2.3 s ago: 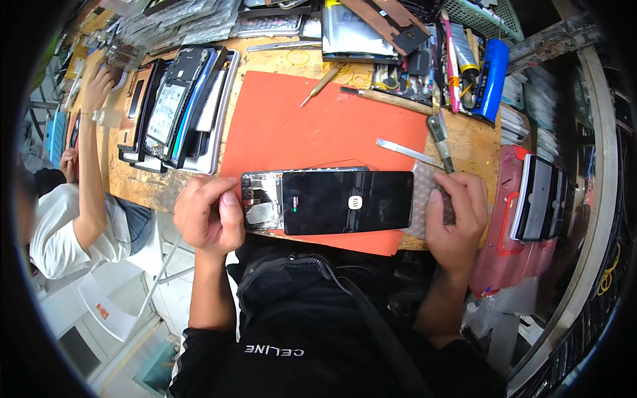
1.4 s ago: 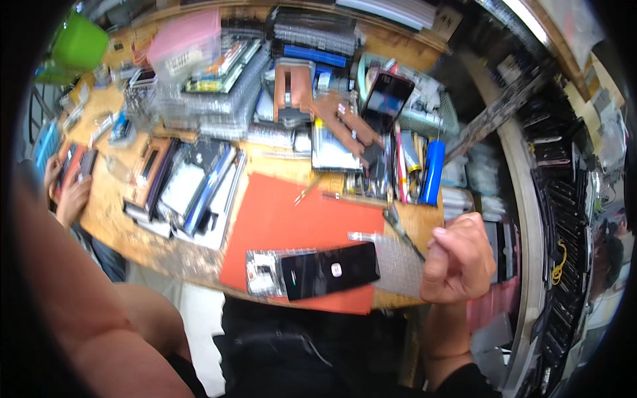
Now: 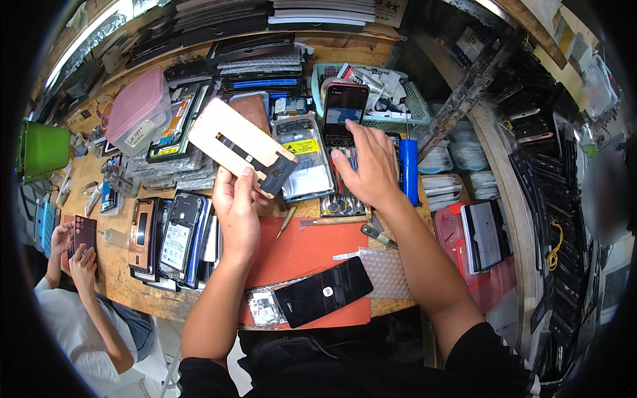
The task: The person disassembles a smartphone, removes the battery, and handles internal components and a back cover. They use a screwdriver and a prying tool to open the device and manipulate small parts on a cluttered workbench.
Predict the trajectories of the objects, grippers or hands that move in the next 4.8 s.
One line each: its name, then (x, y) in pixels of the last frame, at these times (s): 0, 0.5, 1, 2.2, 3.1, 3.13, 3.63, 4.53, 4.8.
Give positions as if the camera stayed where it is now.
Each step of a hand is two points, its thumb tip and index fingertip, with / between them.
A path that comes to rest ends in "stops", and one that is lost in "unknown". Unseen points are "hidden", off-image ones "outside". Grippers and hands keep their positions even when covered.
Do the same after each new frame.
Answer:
copper-backed phone display panel: (242, 147) (261, 154) (265, 155) (269, 156) (266, 160) (264, 159) (267, 157) stops
left hand: (244, 167)/(251, 161) (266, 172)/(271, 170) (268, 173)/(272, 169) (257, 173)/(267, 172) (245, 174)/(255, 177) (245, 173)/(256, 175) (251, 169)/(263, 166) (257, 169)/(271, 166) (258, 169)/(274, 171)
right hand: (337, 154)/(350, 121) (332, 173)/(338, 138) (326, 180)/(331, 150) (308, 197)/(312, 181) (295, 220)/(302, 189) (296, 219)/(303, 189) (300, 216)/(309, 189) (305, 201)/(315, 178) (307, 197)/(317, 174)

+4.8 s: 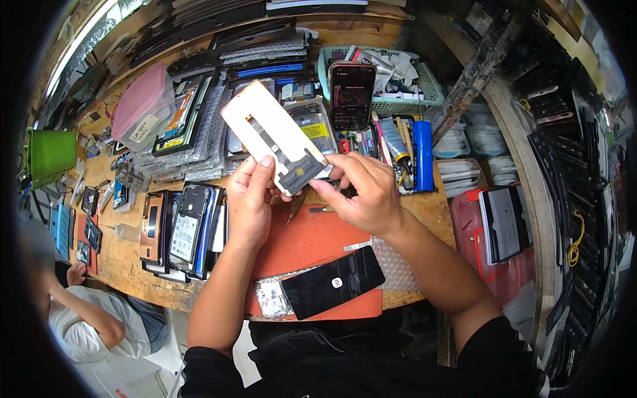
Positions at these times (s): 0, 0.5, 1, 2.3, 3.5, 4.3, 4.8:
copper-backed phone display panel: (275, 138) (274, 137) (277, 142) (274, 137) (268, 137) (269, 142) (260, 141)
right hand: (316, 183)/(325, 159) (316, 183)/(326, 161) (329, 168)/(331, 157) (311, 191)/(328, 158) (324, 185)/(322, 178) (319, 196)/(316, 190) (321, 190)/(316, 186)

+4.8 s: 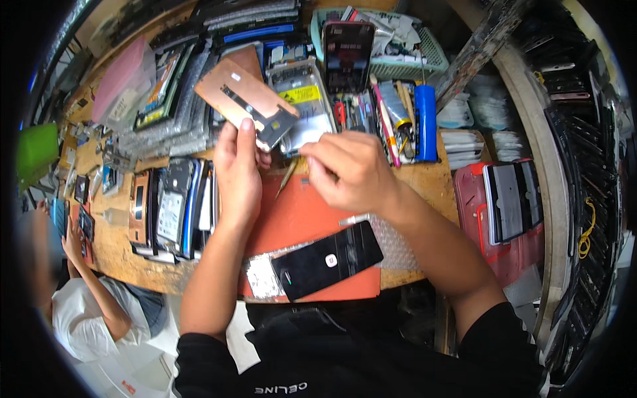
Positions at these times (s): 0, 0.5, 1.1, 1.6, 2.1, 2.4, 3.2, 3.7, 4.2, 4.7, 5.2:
copper-backed phone display panel: (247, 103) (258, 98) (284, 105) (293, 106) (301, 107) (305, 117) stops
left hand: (246, 115)/(258, 122) (272, 119)/(278, 118) (274, 122)/(282, 143) (280, 128)/(283, 143) (283, 128)/(288, 140) (270, 124)/(266, 153) (265, 303)/(273, 260) (271, 296)/(272, 254) (256, 300)/(272, 267) (294, 327)/(278, 278) (287, 319)/(270, 276)
right hand: (315, 156)/(308, 151) (315, 148)/(310, 144) (314, 157)/(311, 150) (313, 158)/(310, 153) (314, 158)/(306, 149) (314, 160)/(308, 153) (497, 133)/(480, 68) (574, 81)/(555, 21) (553, 73)/(533, 35) (374, 204)/(360, 194) (342, 246)/(337, 238)

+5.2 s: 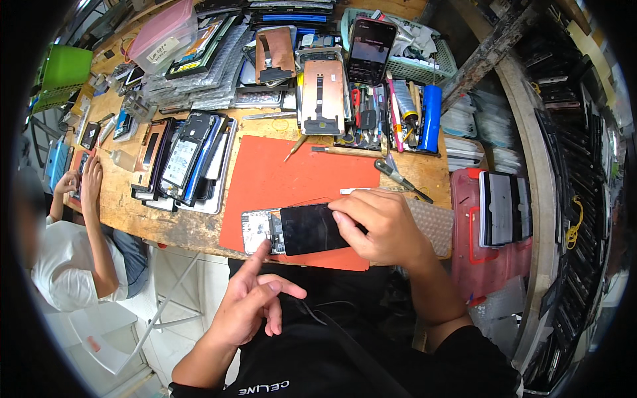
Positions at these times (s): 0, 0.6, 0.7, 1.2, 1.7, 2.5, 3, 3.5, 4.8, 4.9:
black phone display panel: (326, 228) (329, 226) (329, 224) (327, 217) (323, 219) (325, 220) (325, 223) (322, 223) (384, 185) (385, 188)
copper-backed phone display panel: (322, 96) (322, 96) (322, 96) (322, 96) (322, 96) (322, 96) (322, 96) (322, 96) (288, 144) (308, 174)
left hand: (274, 283)/(262, 243) (263, 253)/(261, 248) (266, 252)/(264, 247) (264, 251)/(262, 247) (261, 250)/(258, 244) (268, 251)/(266, 239) (265, 251)/(262, 242) (264, 250)/(258, 237) (273, 201)/(271, 165) (290, 226)/(291, 195)
right hand: (339, 218)/(336, 207) (345, 251)/(333, 199) (345, 250)/(334, 201) (335, 243)/(335, 202) (333, 244)/(333, 204) (341, 242)/(338, 202) (337, 247)/(337, 205) (333, 248)/(334, 208) (379, 208)/(398, 173) (374, 211)/(395, 174)

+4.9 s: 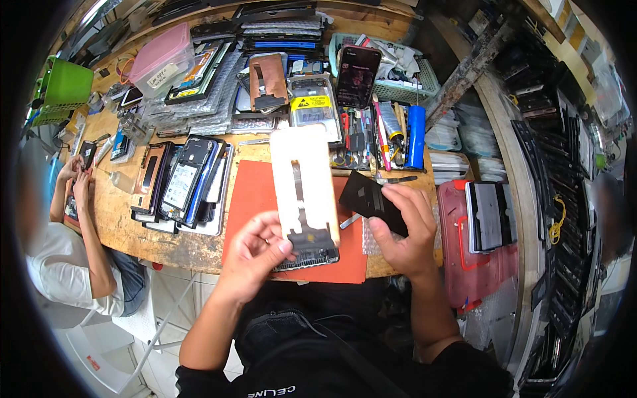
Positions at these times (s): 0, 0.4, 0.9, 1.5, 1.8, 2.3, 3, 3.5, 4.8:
copper-backed phone display panel: (305, 194) (339, 223) (328, 229) (354, 247) (337, 247) (317, 275) (314, 274) (316, 273) (322, 273)
open smartphone chassis: (297, 252) (297, 252) (297, 252) (286, 249) (284, 255) stops
left hand: (289, 243)/(288, 215) (308, 269)/(311, 248) (291, 260)/(298, 245) (272, 280)/(262, 226) (267, 275)/(268, 221) (270, 294)/(268, 273) (288, 300)/(276, 261) (298, 312)/(273, 261) (284, 301)/(272, 268)
right hand: (366, 226)/(384, 190) (324, 254)/(334, 230) (324, 270)/(320, 241) (353, 253)/(336, 242) (344, 250)/(330, 246) (323, 272)/(322, 270) (321, 268)/(315, 267) (320, 267)/(317, 265) (324, 269)/(309, 260)

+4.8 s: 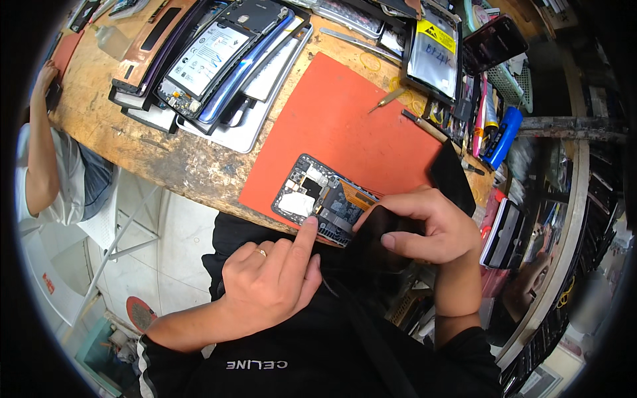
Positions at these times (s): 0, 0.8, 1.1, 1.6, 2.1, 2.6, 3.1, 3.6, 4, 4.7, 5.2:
black phone display panel: (451, 179) (451, 179) (451, 179) (451, 179) (451, 179) (482, 197) (413, 252) (397, 292) (395, 187) (419, 229) (371, 242)
copper-backed phone display panel: (376, 245) (377, 237) (412, 221) (459, 83) (448, 78) stops
left hand: (306, 259)/(311, 218) (305, 253)/(315, 207) (303, 244)/(307, 211) (306, 232)/(307, 198) (302, 229)/(305, 200) (370, 226)/(371, 197) (365, 217)/(371, 209) (311, 247)/(313, 221) (299, 231)/(298, 203) (356, 288)/(361, 272) (301, 245)/(310, 218)
right hand: (384, 243)/(367, 224) (382, 236)/(371, 222) (424, 225)/(418, 208) (448, 62)/(450, 42) (450, 166)/(470, 131) (441, 222)/(488, 161) (391, 287)/(398, 244) (401, 297)/(382, 288) (424, 159)/(399, 154) (438, 209)/(404, 197) (382, 241)/(365, 227)

